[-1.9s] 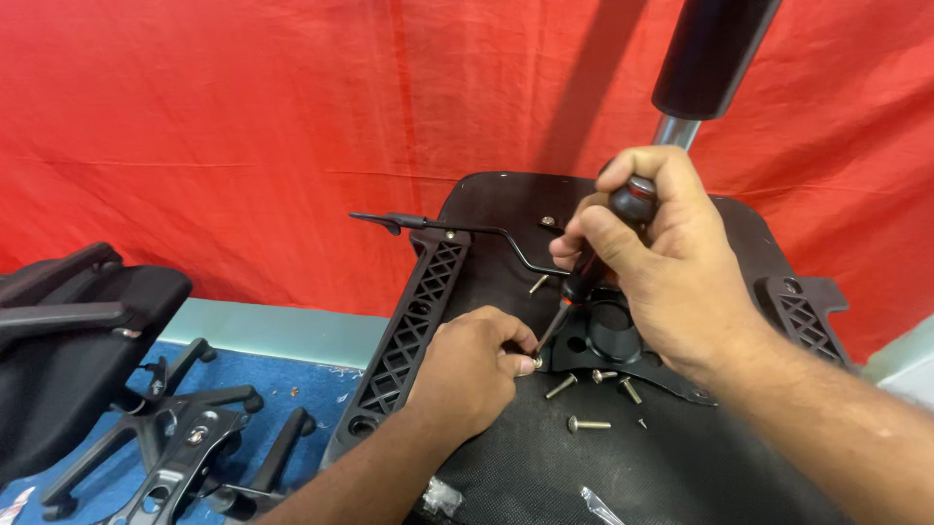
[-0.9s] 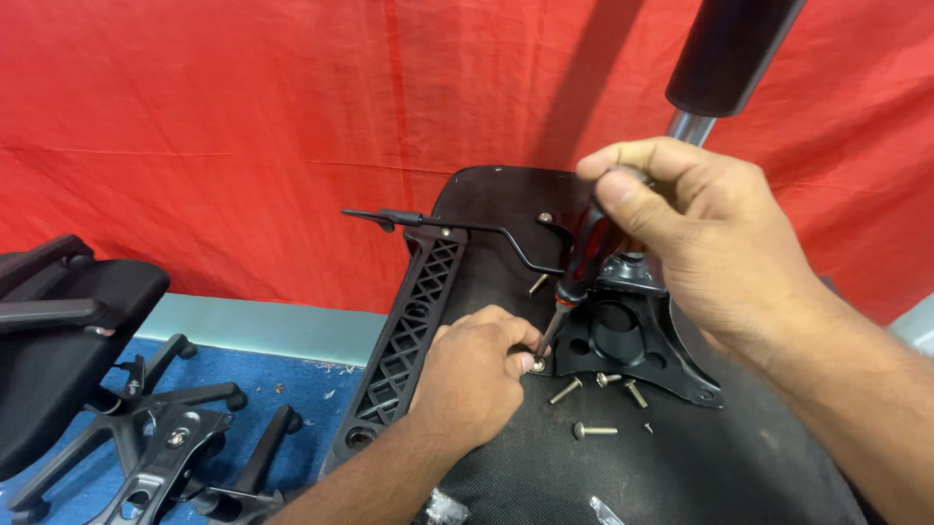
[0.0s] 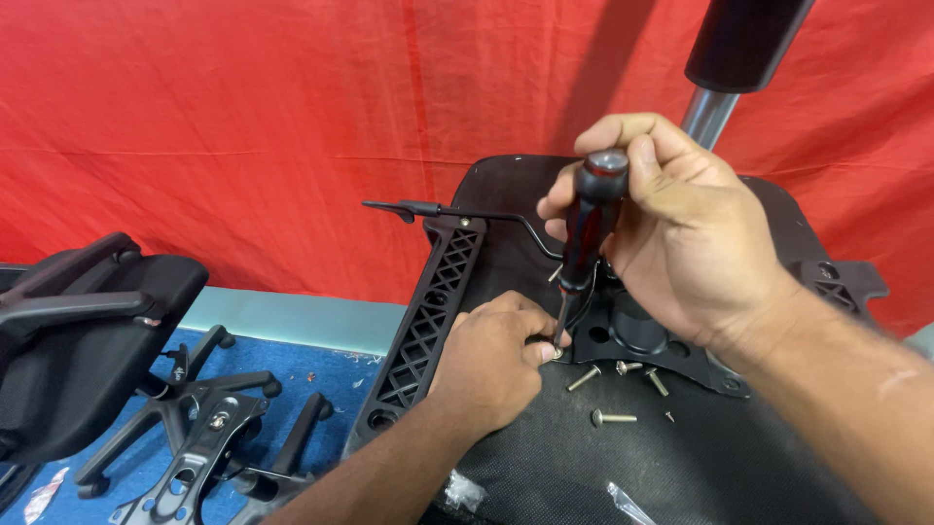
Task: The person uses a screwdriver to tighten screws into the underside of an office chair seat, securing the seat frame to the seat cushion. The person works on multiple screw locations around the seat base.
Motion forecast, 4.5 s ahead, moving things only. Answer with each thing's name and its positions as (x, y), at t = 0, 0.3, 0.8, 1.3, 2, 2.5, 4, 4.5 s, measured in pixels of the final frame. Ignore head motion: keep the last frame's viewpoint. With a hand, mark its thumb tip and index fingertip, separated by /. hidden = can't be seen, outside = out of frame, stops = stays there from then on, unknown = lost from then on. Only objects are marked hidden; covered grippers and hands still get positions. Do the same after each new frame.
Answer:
red and black screwdriver: (582, 245) (584, 245) (566, 241) (583, 238) (589, 237) (591, 231) (599, 238) (613, 248)
left hand: (551, 353)/(562, 348) (552, 353)/(554, 346) (569, 333)/(554, 327) (565, 317)/(576, 324) (567, 319)/(573, 318) (557, 317)/(576, 313) (566, 348)/(561, 323) (554, 349)/(570, 324)
right hand: (641, 128)/(589, 147) (608, 149)/(585, 156) (590, 152)/(581, 156) (596, 153)/(559, 145) (611, 171)/(585, 156) (608, 162)/(585, 140) (631, 159)/(631, 127) (627, 180)/(649, 148)

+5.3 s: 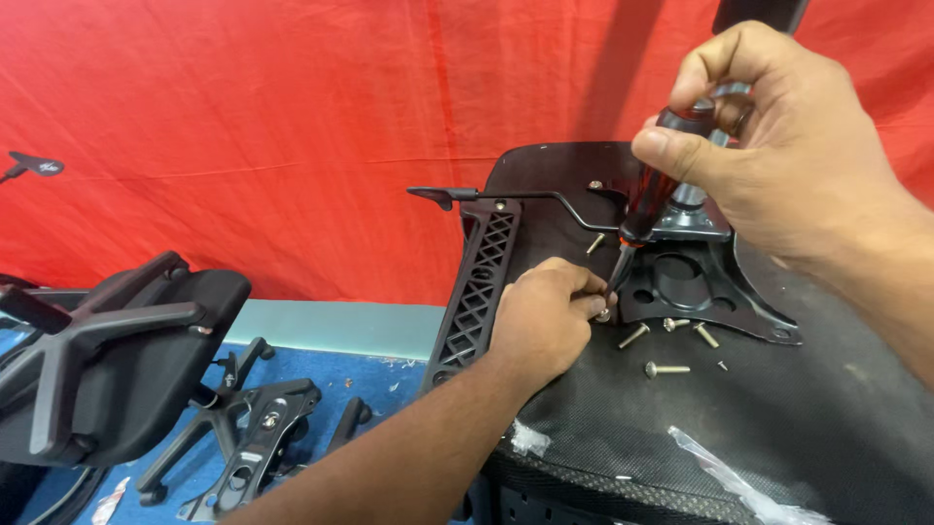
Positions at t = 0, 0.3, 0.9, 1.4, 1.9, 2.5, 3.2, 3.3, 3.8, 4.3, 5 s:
red and black screwdriver: (645, 204) (636, 195) (656, 196) (660, 199) (639, 197) (649, 202) (639, 186) (639, 191) (640, 186) (651, 196) (658, 194)
left hand: (599, 302)/(604, 295) (600, 303)/(615, 297) (608, 311)/(617, 302) (611, 321)/(611, 303) (626, 325)/(598, 314) (613, 315)/(592, 309) (614, 302)/(609, 295) (617, 299)/(616, 292) (624, 283)/(638, 280) (622, 291)/(629, 289) (627, 295)/(624, 292)
right hand: (654, 133)/(670, 96) (669, 136)/(653, 103) (664, 117)/(656, 96) (674, 146)/(679, 96) (657, 134)/(639, 106) (635, 132)/(645, 107) (648, 122)/(622, 109) (632, 124)/(594, 118) (650, 125)/(616, 130) (647, 191)/(610, 171) (668, 146)/(684, 134)

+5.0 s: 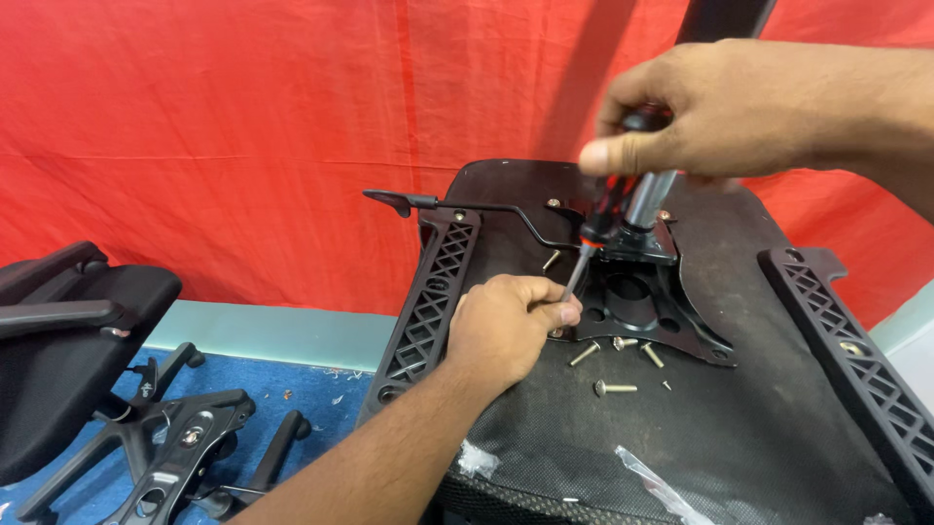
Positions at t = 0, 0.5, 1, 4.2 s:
red and black screwdriver: (604, 216) (622, 218) (605, 220) outside
silver screw: (558, 331) (553, 328) (548, 325) (619, 401)
left hand: (572, 312)/(570, 310) (570, 325)/(570, 312) (562, 335)/(567, 308) (524, 383)/(516, 375)
right hand: (614, 170)/(629, 160) (620, 172)/(637, 162) (608, 172)/(624, 178) outside

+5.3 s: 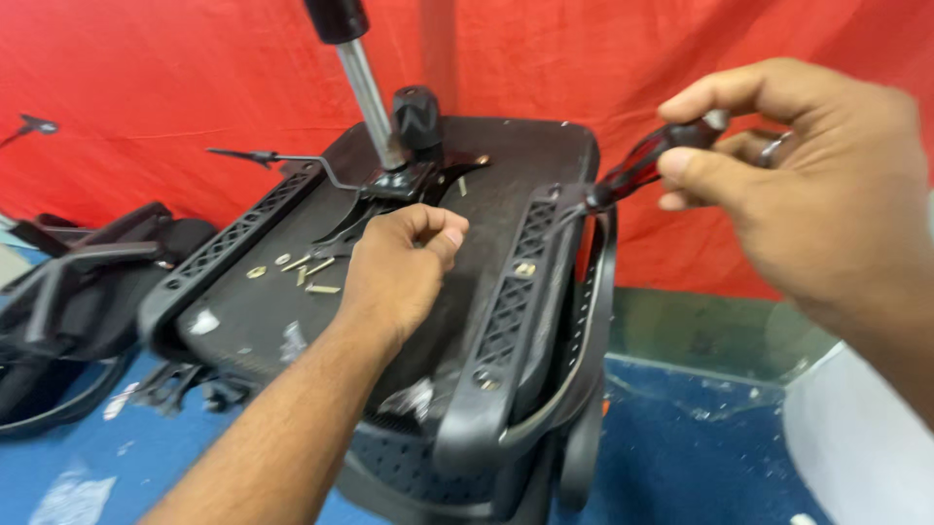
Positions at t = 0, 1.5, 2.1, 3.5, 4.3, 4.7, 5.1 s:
red and black screwdriver: (630, 175) (518, 186) (506, 192) (599, 245) (557, 321) (560, 349) (563, 355)
silver screw: (483, 159) hidden (510, 278) (594, 346) (566, 420) (549, 459) (536, 471)
left hand: (456, 235)/(457, 233) (492, 261)/(491, 263) (492, 276)/(488, 269) (556, 348)/(551, 333) (556, 414)/(531, 402) (534, 430)/(536, 426) (527, 439)/(531, 431)
right hand: (674, 158)/(672, 111) (505, 155)/(491, 128) (505, 146)/(481, 124) (617, 179)/(594, 187) (535, 284)/(516, 237) (542, 288)/(526, 260) (562, 307)/(557, 275)

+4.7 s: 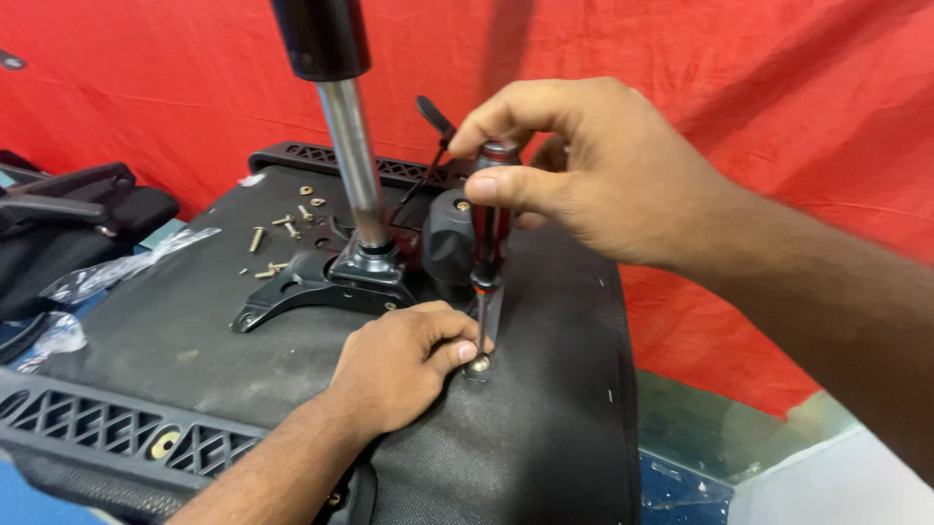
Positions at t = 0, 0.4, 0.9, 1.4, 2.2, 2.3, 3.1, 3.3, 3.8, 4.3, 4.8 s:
red and black screwdriver: (489, 251) (494, 259) (470, 266) (461, 267) (474, 275) (471, 278) (467, 276) (475, 269) (471, 274) (475, 275) (491, 271)
silver screw: (480, 363) (473, 371) (468, 374) stops
right hand: (473, 189)/(462, 166) (493, 212)/(493, 185) (482, 215)/(430, 203) (468, 231)/(416, 209) (464, 225)/(448, 217) (466, 221)/(462, 214) (502, 210)/(449, 178) (500, 186)/(455, 166) (500, 170)/(470, 143) (508, 186)/(481, 162) (533, 184)/(510, 170)

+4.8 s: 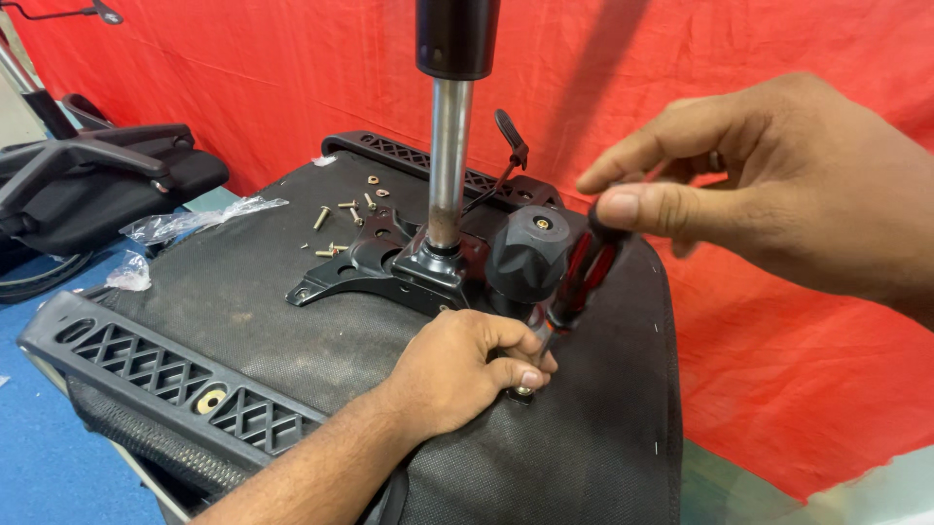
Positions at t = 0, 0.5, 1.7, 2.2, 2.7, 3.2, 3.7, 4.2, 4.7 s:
red and black screwdriver: (575, 286) (586, 286) (573, 278) (555, 282) (559, 281) (564, 275) (569, 274) (569, 270) (560, 270)
left hand: (540, 372)/(539, 370) (547, 370)/(548, 370) (542, 366)/(551, 362) (537, 371)/(532, 364) (542, 368)/(539, 362) (543, 371)/(540, 365) (541, 359)/(552, 358) (536, 357)/(554, 358) (536, 358)/(548, 361)
right hand: (637, 210)/(610, 194) (632, 213)/(616, 193) (620, 200)/(594, 195) (611, 212)/(595, 188) (606, 202)/(599, 190) (612, 206)/(594, 192) (604, 211)/(561, 195) (588, 192)/(574, 190) (553, 200)/(530, 171)

